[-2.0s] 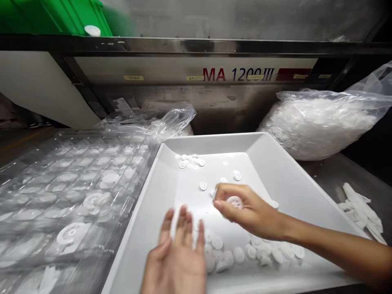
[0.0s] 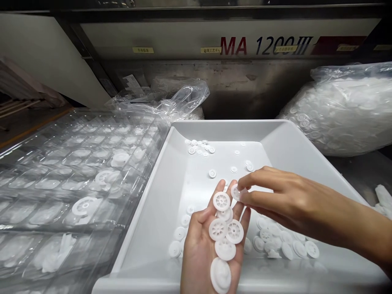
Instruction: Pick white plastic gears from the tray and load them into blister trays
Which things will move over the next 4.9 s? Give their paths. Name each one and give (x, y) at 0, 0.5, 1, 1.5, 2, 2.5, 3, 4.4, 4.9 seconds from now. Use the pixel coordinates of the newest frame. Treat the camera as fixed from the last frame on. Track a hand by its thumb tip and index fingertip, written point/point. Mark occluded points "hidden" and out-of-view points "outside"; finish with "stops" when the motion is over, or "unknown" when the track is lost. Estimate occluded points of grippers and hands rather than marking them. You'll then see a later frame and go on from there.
handful of white plastic gears: (224, 232) (225, 232) (228, 230) (233, 236) (228, 235) (233, 234) (232, 235) (230, 234) (234, 244)
left hand: (216, 206)/(215, 186) (215, 206)/(217, 186) (214, 202)/(220, 185) (220, 204)/(228, 185) (216, 207)/(222, 185) (221, 203)/(233, 183) (217, 205)/(230, 185) (209, 206)/(223, 188) (215, 203)/(229, 186)
right hand: (255, 202)/(246, 206) (265, 238)/(271, 240) (280, 211)/(282, 227) (250, 174)/(240, 166) (244, 210)/(238, 196) (241, 203)/(231, 189) (252, 223)/(244, 222) (250, 181)/(247, 183) (237, 193)/(243, 189)

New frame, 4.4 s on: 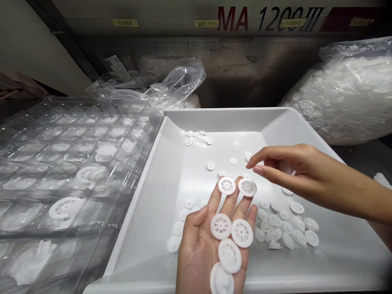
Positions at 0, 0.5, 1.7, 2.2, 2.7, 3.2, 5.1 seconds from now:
handful of white plastic gears: (231, 231) (236, 243) (227, 236) (227, 236) (236, 239) (231, 237) hidden
left hand: (208, 202)/(222, 182) (214, 199)/(229, 180) (210, 203)/(220, 178) (209, 203)/(221, 178) (218, 199)/(231, 174) (209, 197)/(223, 178) unknown
right hand: (254, 175)/(249, 176) (239, 188)/(246, 183) (277, 154)/(258, 144) (247, 176)/(247, 182) (237, 195)/(229, 180) (259, 207)/(251, 211) (248, 202)/(237, 182)

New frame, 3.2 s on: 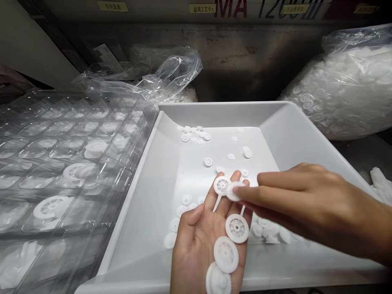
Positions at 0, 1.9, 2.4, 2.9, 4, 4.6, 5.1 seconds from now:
handful of white plastic gears: (228, 234) hidden hidden (224, 225) (223, 223) (218, 217) (220, 214)
right hand: (257, 203)/(249, 208) (245, 199)/(234, 178) (247, 199)/(239, 173) (259, 246)/(246, 242) (253, 269)/(245, 266) (265, 221)/(262, 233) (261, 277)/outside

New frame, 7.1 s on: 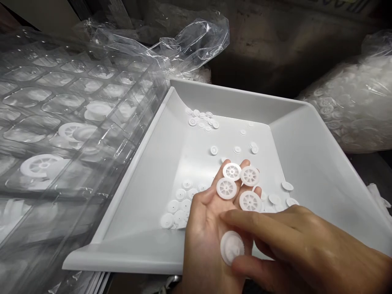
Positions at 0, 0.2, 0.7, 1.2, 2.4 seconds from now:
handful of white plastic gears: (238, 200) (238, 201) (231, 191) (233, 192) (228, 187)
left hand: (216, 176)/(238, 156) (217, 176)/(234, 155) (210, 180)/(222, 160) (224, 185)/(226, 160) (224, 186)/(221, 162)

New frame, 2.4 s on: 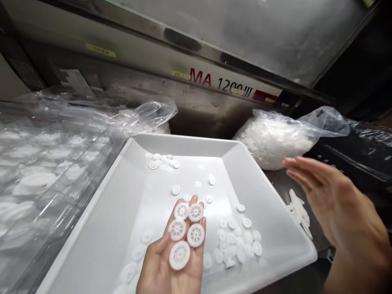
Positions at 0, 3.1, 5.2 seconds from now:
handful of white plastic gears: (186, 230) (222, 225) (227, 250)
left hand: (179, 231)/(181, 207) (230, 253)/(221, 210) (212, 264)/(192, 219)
right hand: (337, 177)/(301, 160) (236, 220)/(217, 196) (248, 228)/(241, 202)

